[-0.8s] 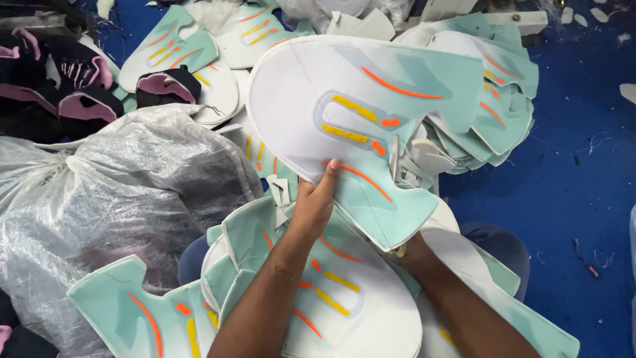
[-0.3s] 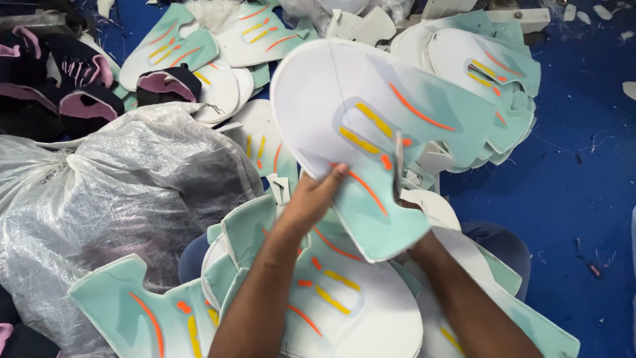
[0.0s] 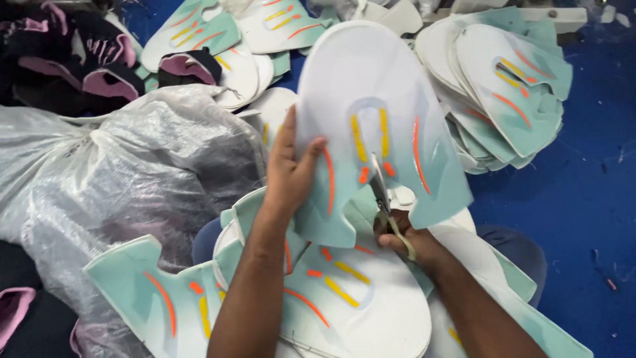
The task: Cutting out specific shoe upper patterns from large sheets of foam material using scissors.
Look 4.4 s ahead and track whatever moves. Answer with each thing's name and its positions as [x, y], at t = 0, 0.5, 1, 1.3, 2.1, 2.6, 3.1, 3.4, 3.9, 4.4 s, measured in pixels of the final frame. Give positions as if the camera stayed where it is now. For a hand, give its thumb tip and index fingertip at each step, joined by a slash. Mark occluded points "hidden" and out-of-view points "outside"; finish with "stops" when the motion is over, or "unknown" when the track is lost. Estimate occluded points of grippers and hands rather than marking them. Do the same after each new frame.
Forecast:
white and mint foam shoe upper: [371, 136] [387, 140] [399, 148] [393, 146] [397, 162] [372, 144] [352, 136] [385, 171] [361, 139] [407, 179]
metal scissors with brass handles: [386, 207] [393, 204] [401, 206] [397, 199] [403, 202] [389, 200] [415, 196] [407, 194] [403, 207] [409, 205]
left hand: [319, 140]/[296, 106] [338, 148]/[317, 111] [349, 152]/[326, 115] [343, 151]/[322, 117] [348, 157]/[341, 127] [323, 149]/[313, 123] [304, 141]/[286, 119] [343, 160]/[338, 132] [316, 143]/[305, 117] [360, 169]/[356, 138]
right hand: [379, 242]/[382, 239] [398, 243]/[382, 240] [392, 238]/[384, 236] [384, 230]/[388, 237] [395, 234]/[385, 229] [391, 234]/[387, 236] [417, 231]/[409, 232] [409, 228]/[405, 228] [411, 237]/[405, 240] [393, 231]/[383, 213]

